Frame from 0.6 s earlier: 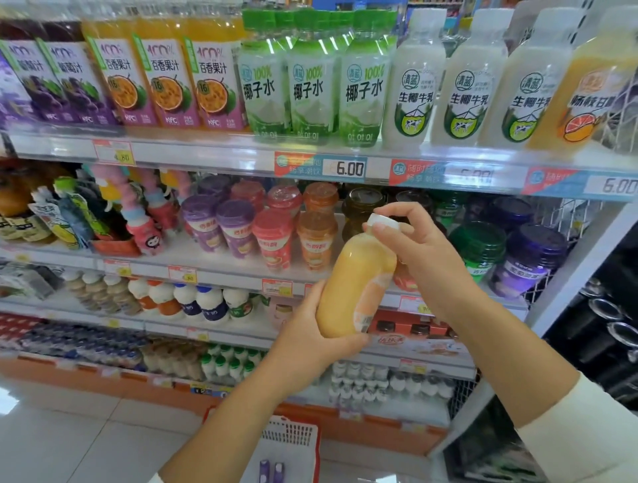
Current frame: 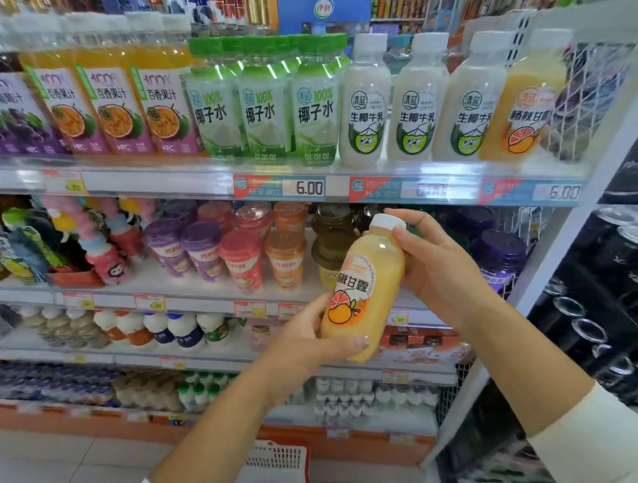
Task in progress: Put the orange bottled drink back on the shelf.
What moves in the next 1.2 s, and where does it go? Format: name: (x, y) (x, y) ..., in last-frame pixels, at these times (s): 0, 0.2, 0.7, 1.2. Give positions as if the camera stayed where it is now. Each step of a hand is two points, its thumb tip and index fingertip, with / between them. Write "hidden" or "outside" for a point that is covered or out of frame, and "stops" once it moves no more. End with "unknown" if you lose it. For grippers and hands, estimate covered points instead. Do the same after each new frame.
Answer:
orange drink bottle with white cap: (365, 291) (392, 279) (563, 170) (627, 66)
left hand: (377, 345)/(362, 297) (409, 341)/(377, 278) (555, 231)/(524, 162) (574, 40)/(574, 7)
right hand: (390, 231)/(381, 219) (407, 225)/(409, 213) (607, 107)/(590, 75) outside

